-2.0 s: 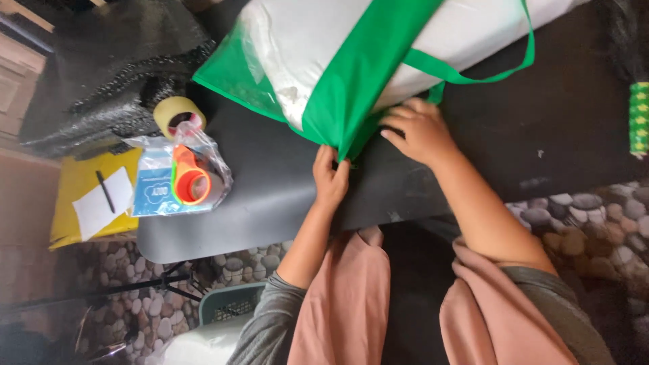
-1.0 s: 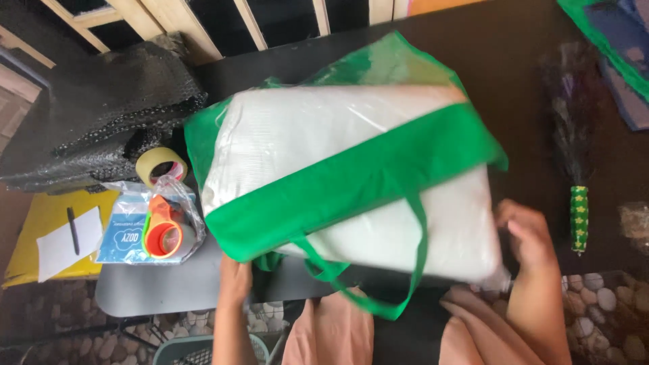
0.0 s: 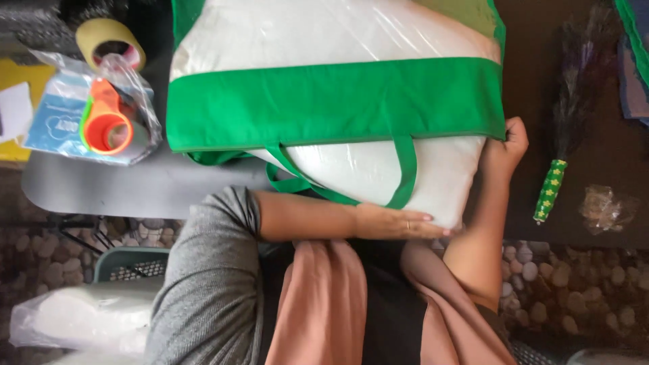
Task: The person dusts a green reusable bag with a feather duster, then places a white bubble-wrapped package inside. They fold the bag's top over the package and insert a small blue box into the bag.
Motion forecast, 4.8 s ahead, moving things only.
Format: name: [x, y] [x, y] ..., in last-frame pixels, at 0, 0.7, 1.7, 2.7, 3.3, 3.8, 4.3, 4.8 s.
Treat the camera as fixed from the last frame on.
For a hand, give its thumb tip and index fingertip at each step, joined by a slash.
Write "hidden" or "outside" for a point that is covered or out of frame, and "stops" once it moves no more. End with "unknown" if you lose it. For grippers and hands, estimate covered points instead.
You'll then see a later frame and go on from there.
green zip bag with clear window: [335, 76] [330, 70] [345, 55] [350, 66] [365, 69] [366, 64] [370, 71] [367, 63]
white plastic-wrapped pillow: [335, 71] [328, 41] [349, 28] stops
orange tape dispenser: [110, 125] [110, 125] [110, 125] [110, 125] [107, 133] outside [45, 115] [45, 115]
clear plastic bag of leaflets: [86, 114] [86, 114] [86, 114] [86, 114] [86, 114] [86, 114] [109, 116] [120, 112]
left hand: [416, 226]/[441, 231] [456, 138]/[477, 129] [271, 118]/[276, 96] [268, 132]/[281, 121] [144, 152]/[101, 133] [39, 138]/[16, 134] [134, 122]/[127, 108] [143, 138]/[144, 135]
right hand: [495, 122]/[497, 135] [492, 125]/[499, 139] [506, 148]/[509, 134] [465, 136]/[462, 134] [477, 145]/[484, 146] [483, 140]/[490, 143] [484, 143]/[490, 146] [479, 144]/[486, 144]

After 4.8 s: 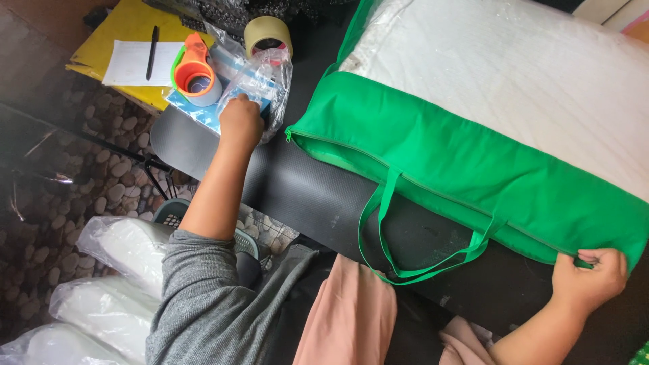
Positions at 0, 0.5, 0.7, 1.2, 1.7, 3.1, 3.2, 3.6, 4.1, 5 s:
green zip bag with clear window: [482, 127] [475, 125] [473, 121] [473, 123] [475, 123] [467, 130] [472, 133] [474, 132] [494, 131] [491, 135]
blue and white product leaflet: hidden hidden hidden [265, 80] [257, 81] [508, 330] [503, 331] [500, 331] [436, 230] [506, 105]
clear plastic bag of leaflets: [241, 89] [237, 81] [229, 77] [232, 91] stops
left hand: [251, 119]/[252, 115] [251, 101]/[246, 105] [245, 86]/[236, 96] [268, 91]/[261, 95] [242, 75]/[239, 90] [393, 236]/[389, 232] [402, 252]/[403, 232] [407, 256]/[405, 249] [408, 332]/[424, 331] [384, 335]/[407, 322]
right hand: [575, 256]/[584, 260] [567, 255]/[575, 260] [562, 250]/[571, 258] [561, 256]/[569, 256] [558, 257]/[567, 251] [534, 353]/[557, 329] [529, 349]/[548, 327] [527, 350]/[548, 327] [469, 244]/[480, 231] [444, 174]/[463, 159]

